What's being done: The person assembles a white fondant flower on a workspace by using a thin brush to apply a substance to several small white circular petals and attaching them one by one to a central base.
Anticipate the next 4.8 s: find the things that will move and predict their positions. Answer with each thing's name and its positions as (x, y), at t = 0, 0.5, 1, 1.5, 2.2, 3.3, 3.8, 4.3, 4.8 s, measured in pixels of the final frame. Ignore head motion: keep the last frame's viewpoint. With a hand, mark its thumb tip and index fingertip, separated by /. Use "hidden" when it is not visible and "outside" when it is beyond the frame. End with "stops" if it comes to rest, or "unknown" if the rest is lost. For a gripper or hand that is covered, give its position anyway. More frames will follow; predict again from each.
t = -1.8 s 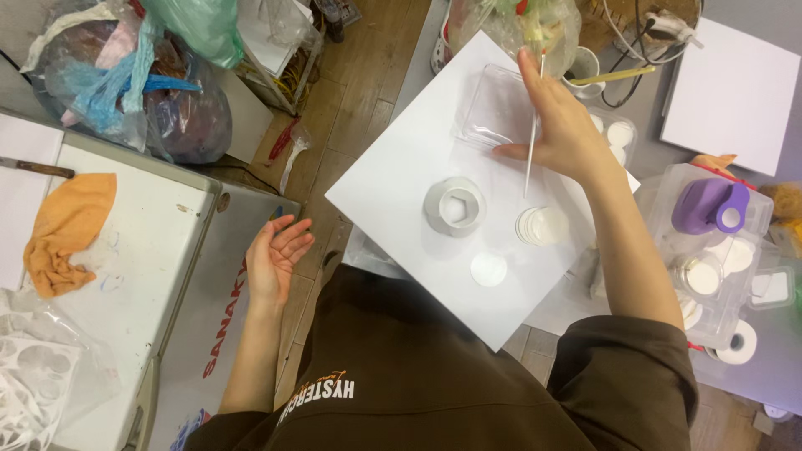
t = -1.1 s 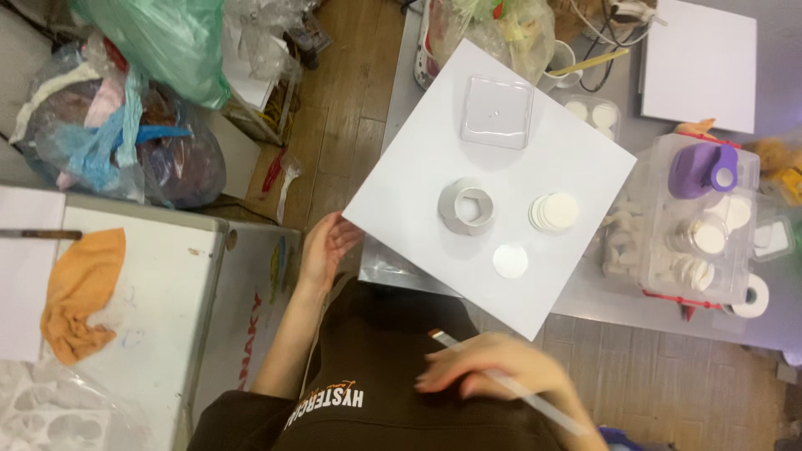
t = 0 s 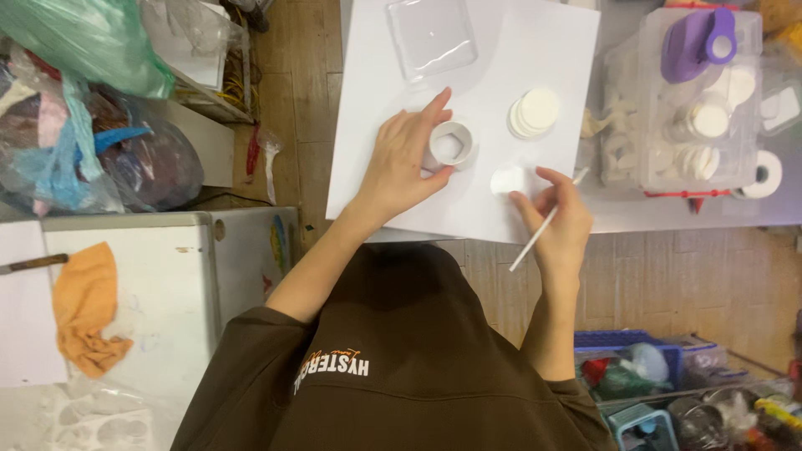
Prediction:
thin white brush: (549, 219) (558, 162) (546, 174) (569, 165) (565, 169) (561, 163) (556, 166) (555, 169) (532, 172)
white fondant flower on ring base: (446, 145) (442, 133) (445, 140) (450, 135) (440, 151) (462, 161) (447, 160) (434, 160) (451, 141)
white round petal: (508, 183) (511, 156) (493, 165) (516, 146) (510, 155) (510, 152) (503, 154) (502, 158) (479, 174)
left hand: (449, 171)/(446, 91) (429, 165)/(406, 124) (434, 168)/(437, 160) (472, 154)/(452, 99) (374, 150)/(429, 127) (436, 189)/(450, 136) (438, 172)/(444, 114) (426, 181)/(436, 133) (448, 177)/(434, 177)
right hand: (514, 195)/(538, 175) (522, 158)/(541, 152) (505, 164)/(513, 153) (531, 141)/(544, 135) (528, 146)/(540, 141) (520, 146)/(533, 140) (517, 149)/(528, 141) (516, 152)/(527, 143) (492, 162)/(524, 163)

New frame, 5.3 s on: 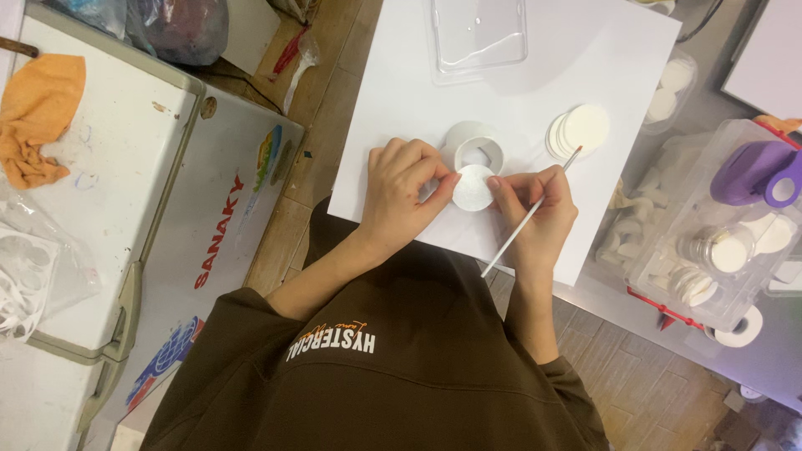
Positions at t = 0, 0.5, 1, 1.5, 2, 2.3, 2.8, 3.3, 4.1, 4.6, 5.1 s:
thin white brush: (531, 212) (531, 210) (529, 209) (527, 208) (526, 209) (535, 205) (518, 197) (573, 20) (644, 142) (645, 142) (571, 201)
white round petal: hidden hidden hidden hidden hidden hidden hidden hidden (599, 134) (598, 133) (494, 205)
left hand: (457, 178)/(442, 183) (458, 183)/(441, 185) (463, 184)/(445, 185) (464, 183)/(444, 189) (476, 190)/(471, 177) (477, 191)/(468, 182) (474, 197)/(458, 184) (461, 195)/(451, 193) (461, 196)/(460, 183) (459, 192)/(458, 178) (466, 188)/(449, 182)
right hand: (496, 176)/(527, 198) (496, 172)/(527, 196) (494, 174)/(526, 196) (493, 174)/(524, 196) (492, 176)/(522, 194) (488, 180)/(517, 186) (495, 193)/(506, 196) (536, 9)/(553, 25) (589, 148)/(628, 126) (605, 128)/(632, 129) (509, 199)/(563, 193)

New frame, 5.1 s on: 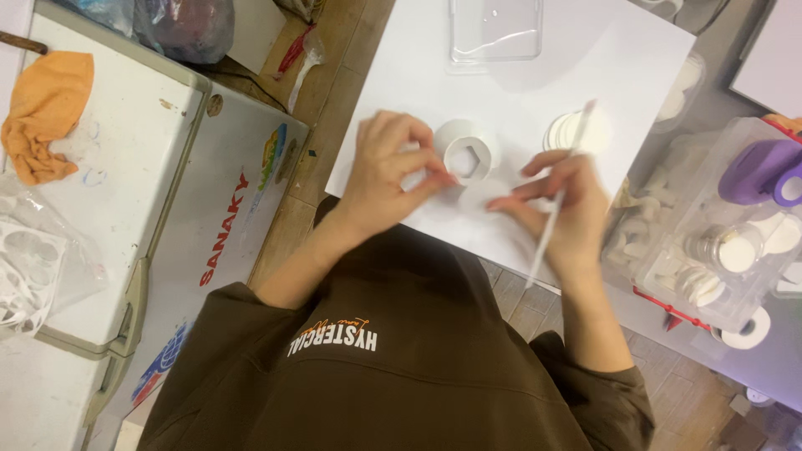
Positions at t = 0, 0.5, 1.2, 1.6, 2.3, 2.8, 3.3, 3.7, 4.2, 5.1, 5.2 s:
thin white brush: (560, 194) (530, 202) (526, 201) (525, 200) (513, 193) (602, 46) (623, 133) (557, 217) (547, 211) (613, 227) (638, 192)
white fondant flower on ring base: (465, 152) (465, 152) (465, 152) (465, 152) (465, 152) (472, 162) (472, 160) (464, 168) (462, 169) (464, 167) (476, 172)
white round petal: (484, 199) (460, 188) (459, 188) (460, 188) (467, 186) hidden hidden hidden hidden hidden hidden
left hand: (454, 182)/(438, 176) (449, 178)/(430, 180) (445, 178)/(429, 178) (454, 183)/(437, 178) (464, 195)/(450, 182) (465, 193)/(450, 190) (472, 198)/(453, 190) (464, 201)/(449, 195) (464, 202)/(448, 196) (453, 197)/(450, 193) (445, 193)/(451, 188)
right hand: (499, 194)/(551, 186) (481, 184)/(525, 190) (477, 182)/(519, 189) (475, 182)/(518, 188) (483, 186)/(501, 187) (543, 40)/(533, 32) (571, 127)/(558, 140) (502, 197)/(489, 198) (490, 192)/(480, 198) (577, 173)/(567, 167) (624, 160)/(616, 147)

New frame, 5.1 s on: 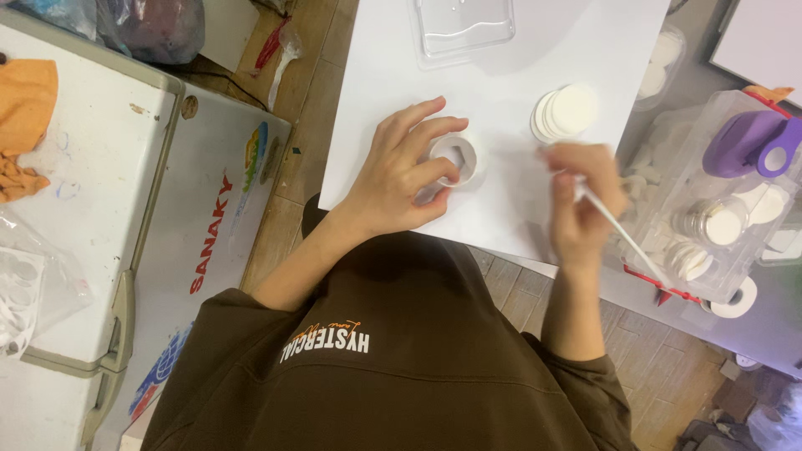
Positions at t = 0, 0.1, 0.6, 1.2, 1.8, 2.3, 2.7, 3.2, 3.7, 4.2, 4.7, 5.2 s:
thin white brush: (604, 213) (628, 176) (624, 137) (630, 157) (593, 204) (575, 203) (571, 201) (577, 199) (546, 218) (520, 214) (561, 204) (513, 200)
white fondant flower on ring base: (451, 159) (464, 163) (466, 164) (477, 166) (449, 147) (453, 150) (449, 151) (448, 152) (446, 153) (444, 141) (444, 139) (438, 138)
white round petal: (574, 108) (574, 108) (575, 114) (590, 123) (549, 171) (534, 169) (532, 167) (537, 168) (486, 188) (453, 193) (486, 178) (441, 181)
left hand: (442, 190)/(439, 186) (434, 186)/(439, 181) (463, 204)/(460, 158) (475, 194)/(495, 143) (370, 96)/(463, 114) (417, 159)/(456, 127) (435, 172)/(457, 122) (434, 185)/(467, 125) (432, 176)/(446, 133) (427, 148)/(415, 149) (441, 175)/(436, 168) (426, 169)/(411, 174)
right hand: (566, 160)/(556, 154) (612, 144)/(605, 131) (583, 113)/(615, 109) (603, 131)/(633, 135) (556, 174)/(588, 181) (541, 176)/(574, 178) (539, 173)/(569, 176) (542, 174)/(576, 174) (506, 181)/(538, 183) (472, 185)/(512, 189) (513, 168)/(552, 174) (461, 173)/(503, 174)

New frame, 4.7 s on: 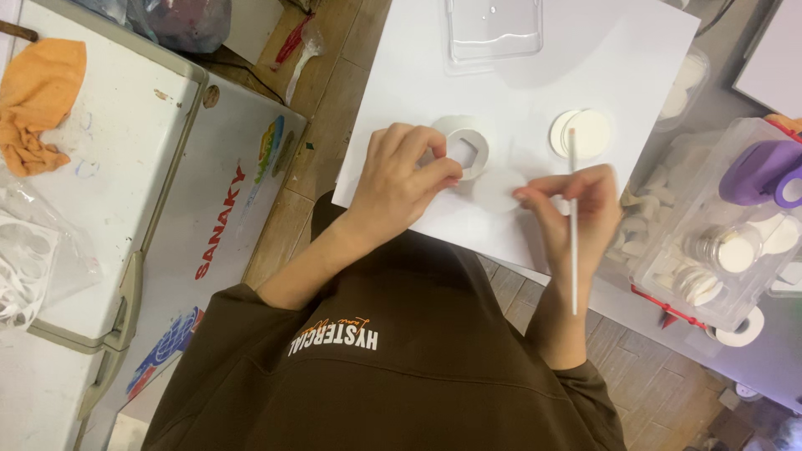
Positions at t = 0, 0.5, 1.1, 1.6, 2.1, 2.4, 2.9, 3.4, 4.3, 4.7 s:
thin white brush: (574, 222) (525, 214) (519, 205) (516, 205) (515, 205) (514, 204) (502, 204) (528, 128) (595, 128) (545, 207)
white round petal: (500, 190) (455, 190) (455, 185) (454, 185) (454, 184) (458, 183) (460, 179) hidden hidden hidden
left hand: (456, 184)/(452, 176) (441, 177)/(425, 181) (441, 176)/(424, 181) (441, 175)/(426, 179) (442, 173)/(425, 177) (454, 184)/(448, 172) (459, 186)/(444, 178) (458, 181)/(447, 174) (466, 203)/(448, 179) (461, 198)/(440, 190)
right hand: (527, 182)/(566, 192) (475, 183)/(517, 188) (474, 168)/(515, 176) (472, 170)/(513, 176) (471, 170)/(512, 176) (472, 169)/(513, 176) (476, 177)/(476, 177) (497, 144)/(500, 128) (535, 114)/(527, 136) (492, 191)/(480, 186)

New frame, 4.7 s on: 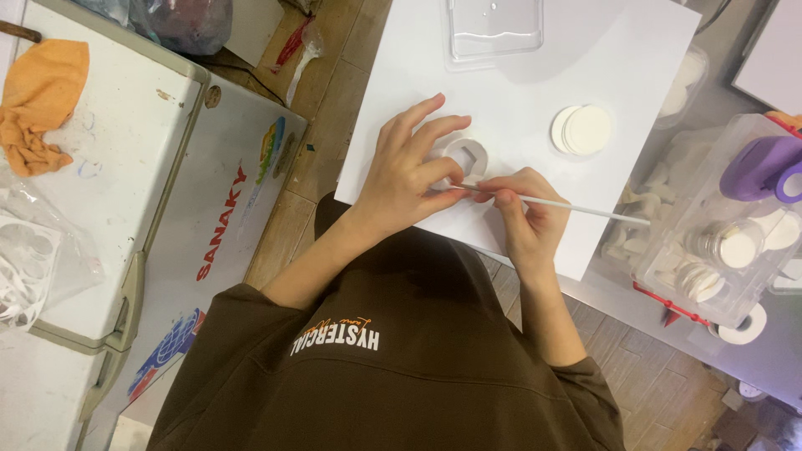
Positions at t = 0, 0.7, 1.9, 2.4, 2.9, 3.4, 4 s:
thin white brush: (549, 203) (568, 201) (602, 216) (629, 147) (663, 167) (547, 202) (540, 196)
white fondant flower on ring base: (462, 159) (463, 158) (470, 164) (478, 165) (486, 159) (480, 148) (480, 148)
white round petal: (588, 129) (588, 129) (588, 129) (585, 132) (610, 129) (479, 202) (477, 191)
left hand: (465, 195)/(444, 187) (465, 195)/(445, 181) (464, 200)/(449, 186) (470, 192)/(454, 181) (468, 181)/(459, 159) (469, 186)/(451, 191) (465, 186)/(446, 192)
right hand: (497, 187)/(484, 183) (514, 184)/(498, 186) (561, 164)/(551, 157) (585, 141)/(620, 139) (631, 137)/(662, 145) (496, 186)/(537, 191) (495, 175)/(533, 182)

